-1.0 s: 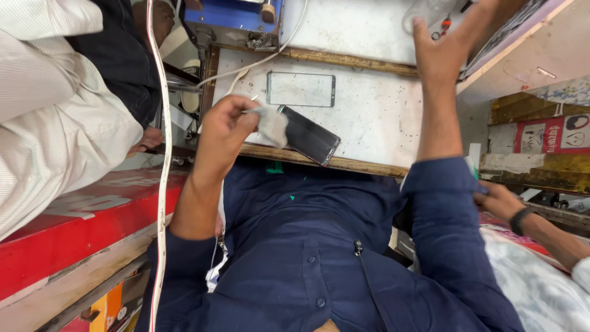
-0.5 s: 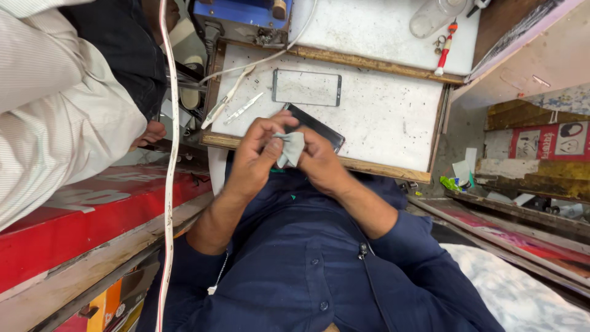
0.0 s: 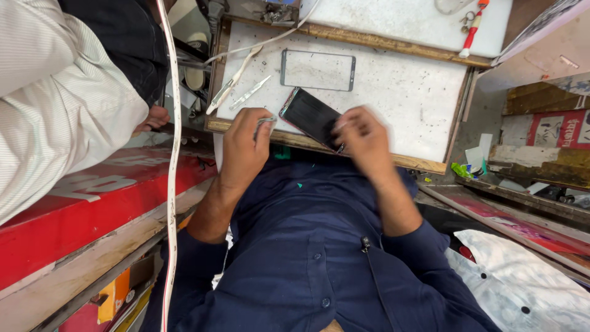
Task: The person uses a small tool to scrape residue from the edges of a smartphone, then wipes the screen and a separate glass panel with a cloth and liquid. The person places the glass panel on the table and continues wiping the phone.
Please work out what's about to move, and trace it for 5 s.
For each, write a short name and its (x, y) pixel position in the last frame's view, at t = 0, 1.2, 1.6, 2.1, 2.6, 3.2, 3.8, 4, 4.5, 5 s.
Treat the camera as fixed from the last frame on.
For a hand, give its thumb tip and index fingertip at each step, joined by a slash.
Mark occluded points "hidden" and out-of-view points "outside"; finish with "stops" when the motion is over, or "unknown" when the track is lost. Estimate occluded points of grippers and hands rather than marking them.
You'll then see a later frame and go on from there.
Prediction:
small grey cloth: (264, 124) (334, 129) (334, 123) (309, 117) (285, 111) (310, 121) (294, 102) (339, 144) (332, 119) (321, 110)
left hand: (267, 122)/(268, 115) (330, 138)/(333, 129) (330, 136)/(333, 129) (296, 97)/(295, 90) (282, 116)/(279, 114) (305, 127)/(304, 124) (294, 107)/(292, 106) (329, 142)/(328, 141) (323, 122)/(324, 123) (317, 113)/(317, 107)
right hand: (342, 125)/(341, 122) (326, 156)/(344, 121) (327, 158)/(347, 124) (323, 157)/(347, 125) (324, 156)/(347, 125) (327, 156)/(349, 126) (326, 156)/(348, 125) (328, 152)/(348, 124) (326, 155)/(349, 125) (327, 157)/(349, 126)

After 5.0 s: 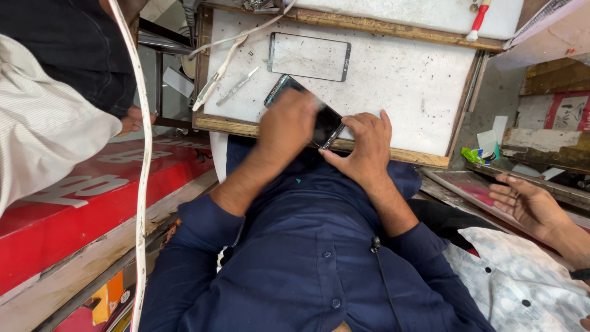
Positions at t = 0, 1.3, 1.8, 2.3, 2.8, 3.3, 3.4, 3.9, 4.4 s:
small grey cloth: (315, 102) (332, 147) (260, 121) (296, 136) (298, 145) (311, 149) (309, 150) (308, 159) (290, 158)
black smartphone: (308, 110) (305, 107) (334, 105) stops
left hand: (311, 106)/(312, 99) (321, 149)/(320, 146) (266, 119)/(268, 114) (297, 134)/(303, 131) (300, 141)/(300, 133) (298, 145)/(304, 137) (300, 143)/(303, 142) (304, 150)/(305, 149) (295, 143)/(297, 146)
right hand: (324, 151)/(346, 119) (327, 145)/(349, 118) (361, 142)/(382, 98) (304, 149)/(304, 138) (308, 144)/(310, 139) (332, 128)/(321, 141) (333, 129)/(319, 139) (325, 134)/(320, 143) (303, 150)/(292, 144)

